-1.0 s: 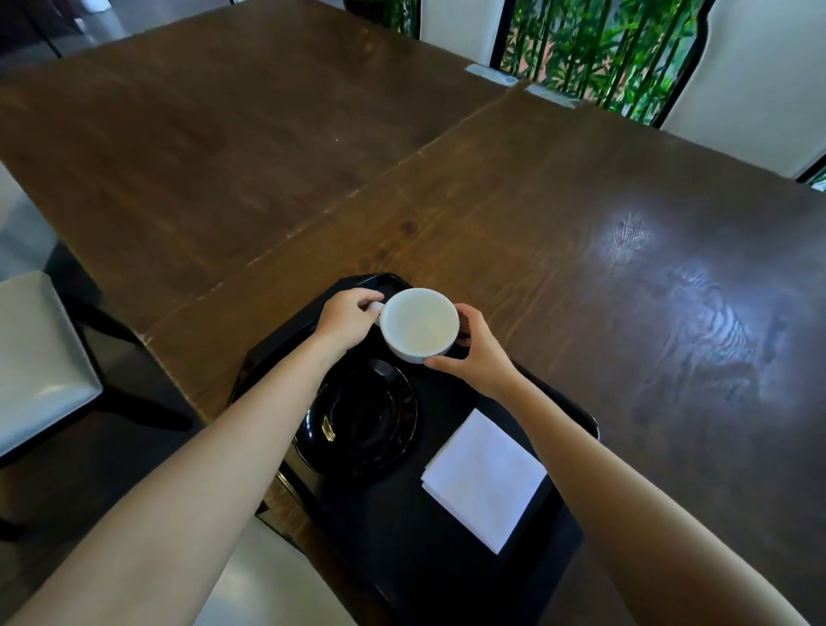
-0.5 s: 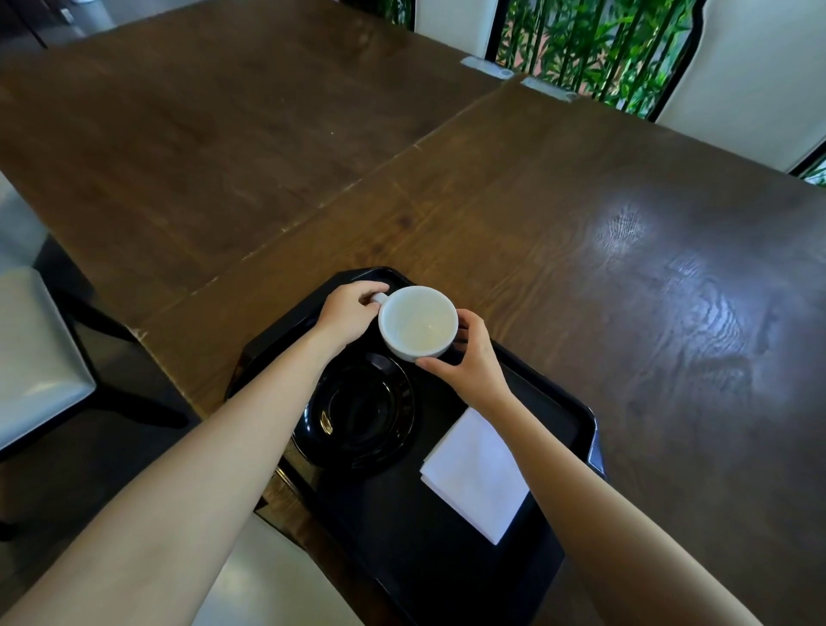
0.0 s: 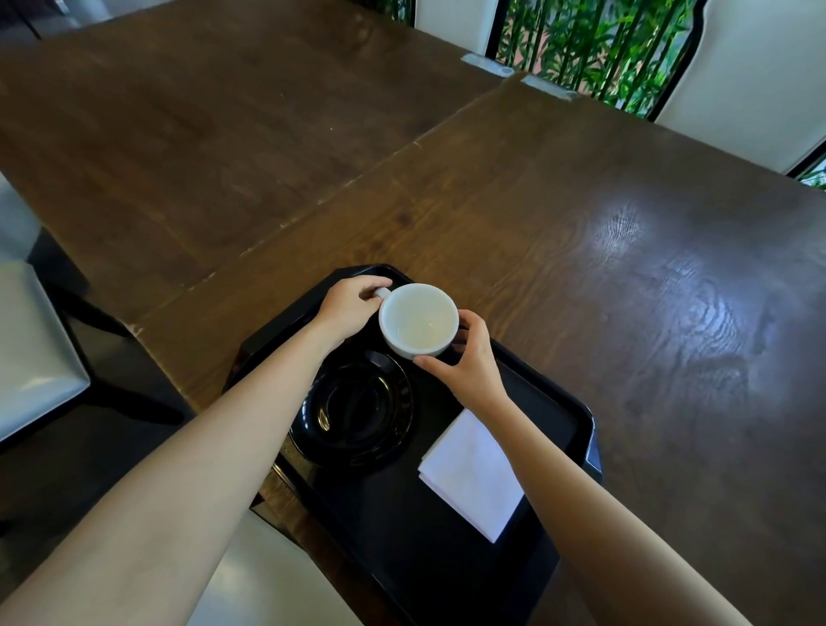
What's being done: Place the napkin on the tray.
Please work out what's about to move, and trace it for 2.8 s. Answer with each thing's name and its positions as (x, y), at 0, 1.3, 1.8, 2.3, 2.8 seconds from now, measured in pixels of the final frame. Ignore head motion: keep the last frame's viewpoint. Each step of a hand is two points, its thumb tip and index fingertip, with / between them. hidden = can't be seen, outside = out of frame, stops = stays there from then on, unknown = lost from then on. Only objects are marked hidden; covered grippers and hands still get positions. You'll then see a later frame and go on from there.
left hand: (380, 295)/(389, 278) (313, 385)/(316, 347) (422, 474)/(432, 437) (356, 361)/(365, 322) (367, 346)/(390, 314)
right hand: (414, 357)/(452, 311) (417, 414)/(439, 372) (444, 492)/(494, 424) (468, 423)/(505, 375) (440, 366)/(442, 330)

